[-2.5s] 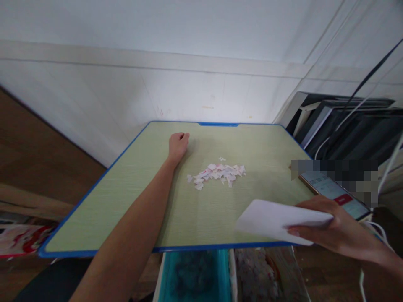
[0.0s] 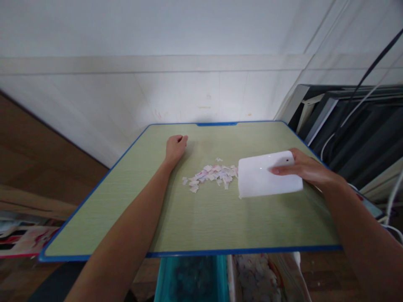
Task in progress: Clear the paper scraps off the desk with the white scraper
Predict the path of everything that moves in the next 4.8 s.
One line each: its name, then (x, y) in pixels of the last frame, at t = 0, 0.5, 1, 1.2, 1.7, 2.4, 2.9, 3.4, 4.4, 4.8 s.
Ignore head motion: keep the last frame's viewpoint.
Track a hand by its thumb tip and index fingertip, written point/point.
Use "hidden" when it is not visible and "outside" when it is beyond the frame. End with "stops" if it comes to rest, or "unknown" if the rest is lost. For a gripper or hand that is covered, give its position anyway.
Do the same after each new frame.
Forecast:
white plastic scraper: (268, 174) (268, 174) (266, 174) (265, 169) (270, 164) (269, 170) (270, 176) (276, 195) (262, 181) (270, 187)
right hand: (268, 172)/(269, 172) (267, 171)/(269, 171) (265, 171)/(270, 172) (265, 168)/(272, 169) (269, 163)/(273, 164) (267, 169)/(271, 169) (270, 177)/(273, 175) (276, 190)/(281, 182) (264, 180)/(264, 180) (270, 184)/(272, 183)

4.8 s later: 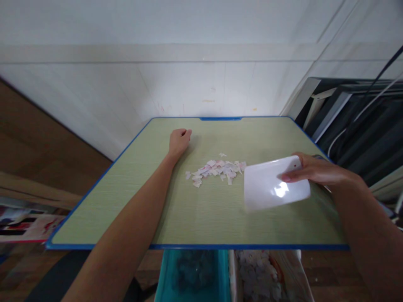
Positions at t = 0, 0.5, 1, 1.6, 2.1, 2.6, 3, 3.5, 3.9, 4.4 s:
white plastic scraper: (276, 184) (246, 183) (257, 181) (225, 203) (224, 206) (221, 219) (246, 160) (277, 150) (275, 155) (278, 157)
right hand: (276, 180)/(278, 179) (251, 183)/(251, 181) (259, 180)/(261, 180) (230, 206)/(233, 201) (226, 214)/(236, 209) (225, 227)/(243, 222) (249, 161)/(250, 158) (277, 146)/(280, 143) (275, 149)/(277, 147) (277, 152)/(277, 151)

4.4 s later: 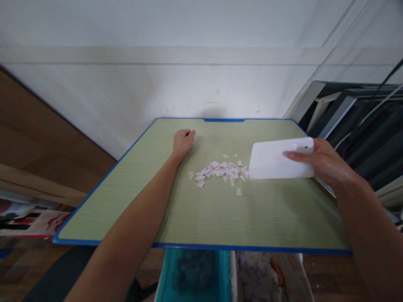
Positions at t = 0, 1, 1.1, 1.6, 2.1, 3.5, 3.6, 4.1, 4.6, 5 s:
white plastic scraper: (281, 159) (284, 146) (282, 152) (278, 157) (283, 156) (276, 157) (281, 155) (282, 155) (285, 159) (284, 158)
right hand: (281, 155)/(281, 153) (284, 143)/(296, 123) (283, 148)/(290, 131) (281, 153)/(284, 139) (284, 152)/(287, 136) (280, 152)/(284, 140) (281, 151)/(286, 138) (283, 152)/(289, 141) (284, 154)/(291, 143) (284, 154)/(292, 144)

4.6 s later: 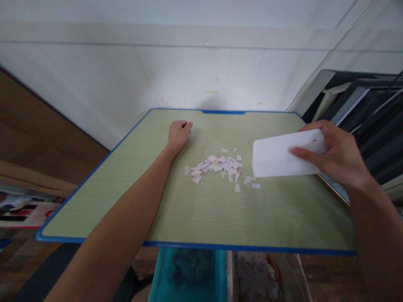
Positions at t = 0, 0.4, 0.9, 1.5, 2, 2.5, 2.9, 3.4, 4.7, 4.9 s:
white plastic scraper: (288, 154) (287, 153) (286, 158) (287, 151) (292, 168) (278, 159) (269, 164) (266, 166) (274, 160) (271, 166)
right hand: (287, 148)/(296, 137) (287, 149)/(297, 138) (288, 154)/(297, 143) (287, 149)/(298, 139) (292, 162)/(301, 151) (279, 156)/(290, 143) (273, 162)/(281, 150) (271, 164)/(280, 152) (275, 157)/(287, 147) (273, 163)/(284, 151)

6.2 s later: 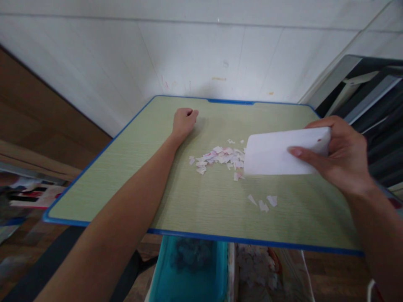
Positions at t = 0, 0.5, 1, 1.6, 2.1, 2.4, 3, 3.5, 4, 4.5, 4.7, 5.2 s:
white plastic scraper: (286, 153) (283, 154) (286, 152) (290, 154) (286, 155) (288, 152) (287, 168) (279, 158) (284, 151) (277, 156) (273, 159) (287, 171)
right hand: (287, 150)/(301, 137) (285, 150)/(298, 137) (287, 148)/(301, 136) (289, 152)/(305, 137) (286, 153)/(300, 140) (288, 151)/(303, 137) (287, 164)/(299, 149) (279, 156)/(294, 143) (282, 150)/(298, 139) (277, 155)/(292, 143) (274, 156)/(288, 143) (288, 166)/(297, 150)

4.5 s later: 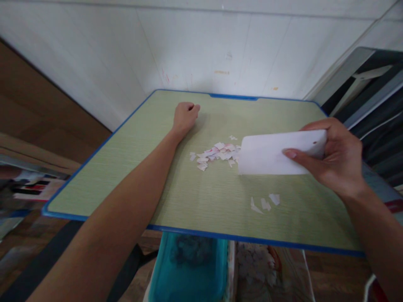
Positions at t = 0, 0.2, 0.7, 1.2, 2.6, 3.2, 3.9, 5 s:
white plastic scraper: (281, 154) (277, 156) (292, 169) (289, 167) (289, 164) (300, 169) (276, 176) (327, 205)
right hand: (282, 152)/(298, 139) (278, 153)/(293, 140) (293, 164)/(302, 148) (294, 166)/(320, 159) (293, 161)/(303, 149) (307, 167)/(318, 151) (286, 179)/(292, 172) (337, 204)/(346, 208)

